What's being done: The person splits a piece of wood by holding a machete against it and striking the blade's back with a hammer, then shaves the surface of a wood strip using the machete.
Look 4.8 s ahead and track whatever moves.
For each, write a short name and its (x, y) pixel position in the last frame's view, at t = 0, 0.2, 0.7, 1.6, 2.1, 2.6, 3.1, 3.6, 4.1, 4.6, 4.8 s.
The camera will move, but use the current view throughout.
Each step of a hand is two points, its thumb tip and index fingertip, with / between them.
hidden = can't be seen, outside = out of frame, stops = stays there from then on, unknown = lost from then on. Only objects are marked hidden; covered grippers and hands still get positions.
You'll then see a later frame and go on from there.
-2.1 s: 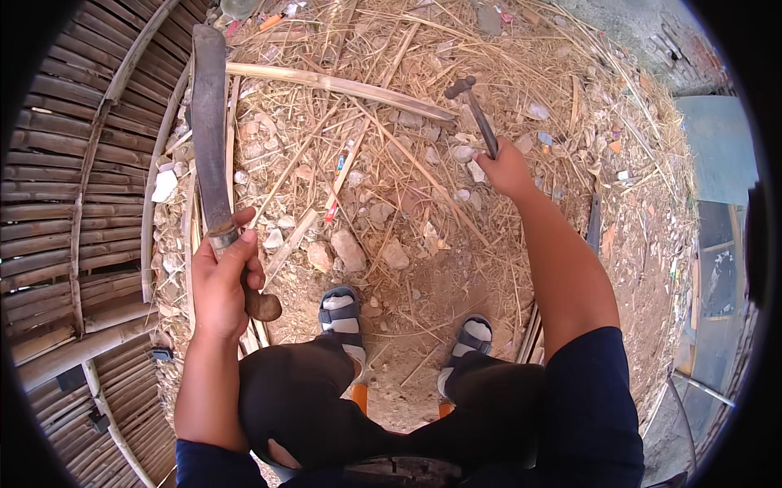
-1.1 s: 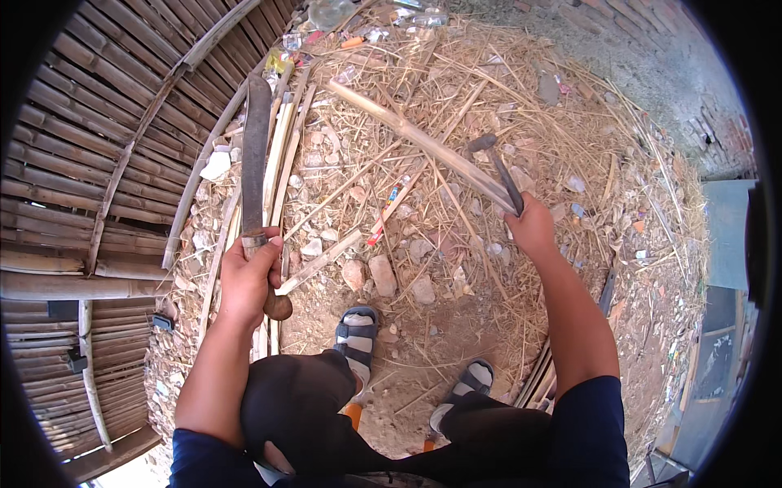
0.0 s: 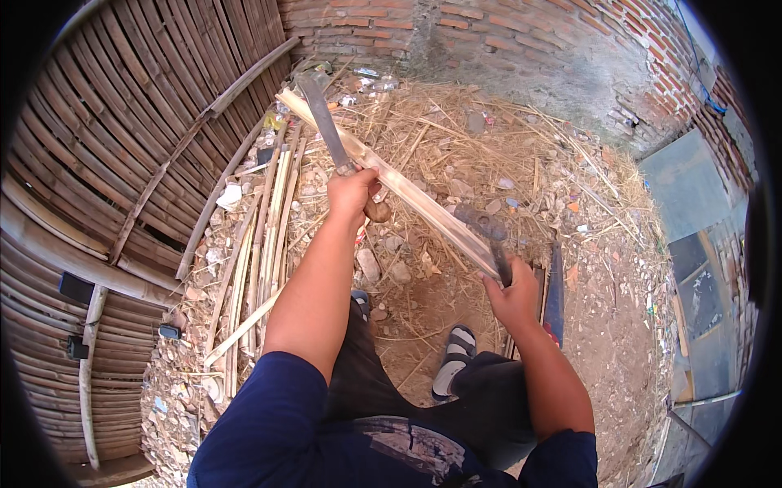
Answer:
machete with wooden handle: (337, 149) (327, 146) (368, 128) (446, 161) (460, 180) (451, 173) (349, 145) (344, 150) (353, 116) (389, 130) (383, 125)
hammer: (496, 251) (482, 253) (489, 148) (523, 115) (539, 116) (530, 112) (508, 132) (479, 125) (463, 135) (449, 142) (450, 144)
wide split bamboo piece: (397, 183) (383, 180) (383, 171) (433, 200) (458, 176) (455, 187) (451, 155) (424, 153) (418, 142) (416, 155) (416, 158)
left hand: (377, 166)/(364, 167) (368, 169)/(353, 165) (385, 190)/(377, 178) (424, 221)/(421, 205) (431, 233)/(429, 221) (427, 229)/(420, 214) (367, 189)/(355, 190) (366, 183)/(351, 188) (365, 180)/(349, 179) (366, 195)/(345, 178) (357, 193)/(336, 175)
right hand: (481, 277)/(500, 260) (461, 296)/(481, 279) (453, 192)/(460, 187) (502, 97)/(491, 104) (525, 104)/(501, 113) (505, 106)/(491, 102) (467, 142)/(493, 149) (433, 144)/(463, 147) (414, 171)/(440, 166) (414, 192)/(439, 178) (415, 192)/(438, 179)

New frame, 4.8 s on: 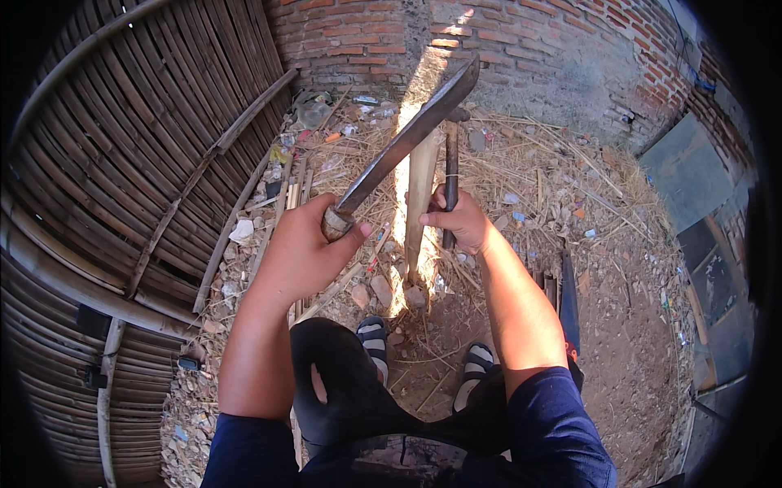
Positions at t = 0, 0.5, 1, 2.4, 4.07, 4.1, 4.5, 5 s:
machete with wooden handle: (385, 162) (373, 155) (374, 171) (385, 190) (374, 205) (373, 204) (370, 211) (348, 197)
hammer: (451, 171) (504, 182) (595, 190) (556, 176) (626, 87) (637, 90) (605, 126) (487, 208)
wide split bamboo piece: (419, 189) (413, 202) (415, 237) (424, 250) (412, 258) (411, 257) (409, 252) (396, 248)
left hand: (366, 229)/(345, 212) (346, 225)/(318, 212) (354, 243)/(317, 236) (350, 254)/(316, 240) (323, 271)/(309, 258) (323, 271)/(310, 258) (316, 274)/(304, 261) (304, 265)/(302, 254)
right hand: (421, 221)/(442, 206) (493, 211)/(501, 217) (599, 247)/(603, 252) (574, 215)/(592, 231) (602, 160)/(601, 180) (606, 158)/(600, 180) (591, 181)/(591, 205) (506, 239)/(533, 242)

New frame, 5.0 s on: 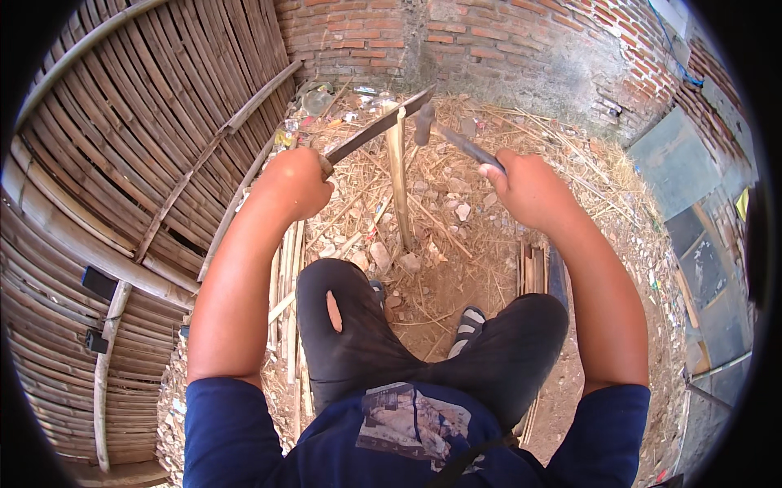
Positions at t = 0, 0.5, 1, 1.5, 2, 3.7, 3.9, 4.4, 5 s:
machete with wooden handle: (362, 138) (357, 143) (361, 144) (367, 146) (366, 159) (489, 170) (483, 169) (462, 165) (453, 162)
hammer: (468, 146) (467, 152) (494, 59) (525, 56) (469, 133) (514, 195) (508, 190) (493, 184) (478, 182)
wide split bamboo piece: (398, 178) (394, 178) (398, 179) (400, 179) (401, 185) (459, 177) (458, 171) (437, 165) (440, 161)
left hand: (323, 190)/(321, 184) (320, 193)/(317, 185) (325, 194)/(310, 187) (318, 196)/(323, 189) (329, 207)/(319, 200) unknown
right hand: (484, 167)/(507, 175) (485, 161)/(506, 172) (510, 82)/(527, 107) (513, 98)/(525, 123) (482, 158)/(501, 170) (463, 234)/(486, 230) (462, 234)/(484, 228) (451, 237)/(474, 227) (445, 246)/(466, 227)

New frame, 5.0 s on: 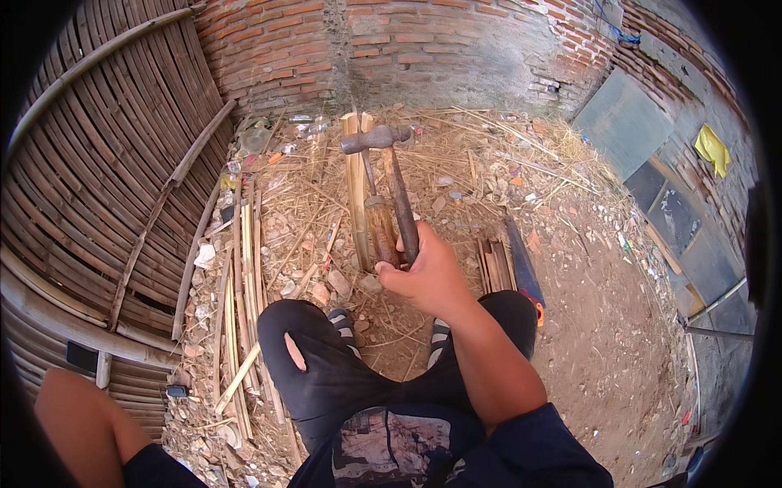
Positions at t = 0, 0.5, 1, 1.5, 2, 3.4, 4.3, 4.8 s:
machete with wooden handle: (371, 187) (335, 193) (295, 193) (294, 185) (301, 191) (296, 206) (290, 204) (297, 208)
hammer: (401, 201) (361, 205) (361, 224) (431, 105) (402, 164) (416, 129) (402, 109) (413, 105)
wide split bamboo piece: (358, 189) (344, 189) (331, 201) (337, 204) (340, 207) (332, 211) stops
left hand: outside (251, 238)/(245, 212) (285, 241)/(265, 243) (257, 235)/(231, 233) (262, 242)/(241, 234) (265, 254)/(242, 251) (250, 256)/(241, 249) (253, 258)/(248, 250)
right hand: (380, 273)/(399, 249) (323, 269)/(352, 252) (350, 271)/(368, 264) (430, 144)/(444, 160) (413, 183)/(437, 190) (418, 162)/(432, 173) (402, 139)/(423, 148) (406, 150)/(420, 160)

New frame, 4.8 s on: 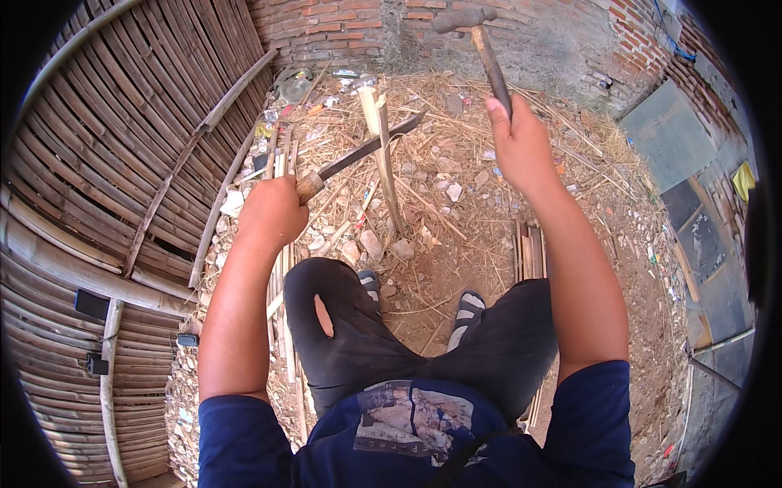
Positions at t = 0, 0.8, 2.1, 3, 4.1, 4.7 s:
machete with wooden handle: (349, 159) (350, 164) (353, 173) (363, 172) stops
hammer: (492, 71) (492, 60) (449, 150) (444, 159) (446, 144) (471, 105)
left hand: (294, 208)/(289, 198) (298, 210)/(295, 202) (312, 209)/(307, 202) (322, 206)/(319, 200) (325, 207)/(325, 202) (330, 208)/(329, 202)
right hand: (480, 115)/(491, 129) (479, 104)/(488, 120) (459, 165)/(474, 170) (456, 179)/(471, 185) (465, 159)/(475, 171) (479, 132)/(488, 148)

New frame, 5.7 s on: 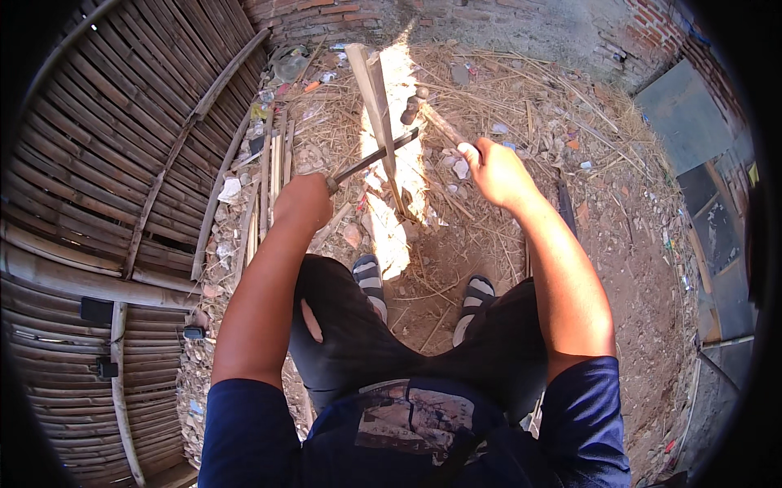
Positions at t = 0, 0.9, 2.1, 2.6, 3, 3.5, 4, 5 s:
hammer: (446, 129) (490, 87) (453, 135) (484, 89) (471, 93) (446, 118) (444, 130) (430, 152)
wide split bamboo piece: (384, 137) (387, 128) (385, 121) (387, 121) (385, 123) (395, 120) (392, 121) (383, 122)
left hand: (321, 200)/(317, 193) (326, 195)/(333, 189) (340, 187)/(329, 186) (343, 186)/(334, 185) (343, 187)/(332, 186) (350, 187)/(335, 189) (349, 189)/(340, 189) (341, 191)/(335, 190)
right hand: (464, 145)/(480, 156) (477, 127)/(483, 141) (466, 155)/(473, 154) (482, 129)/(480, 129) (476, 130)/(475, 144) (461, 146)/(466, 162) (464, 151)/(469, 168) (443, 170)/(457, 183)

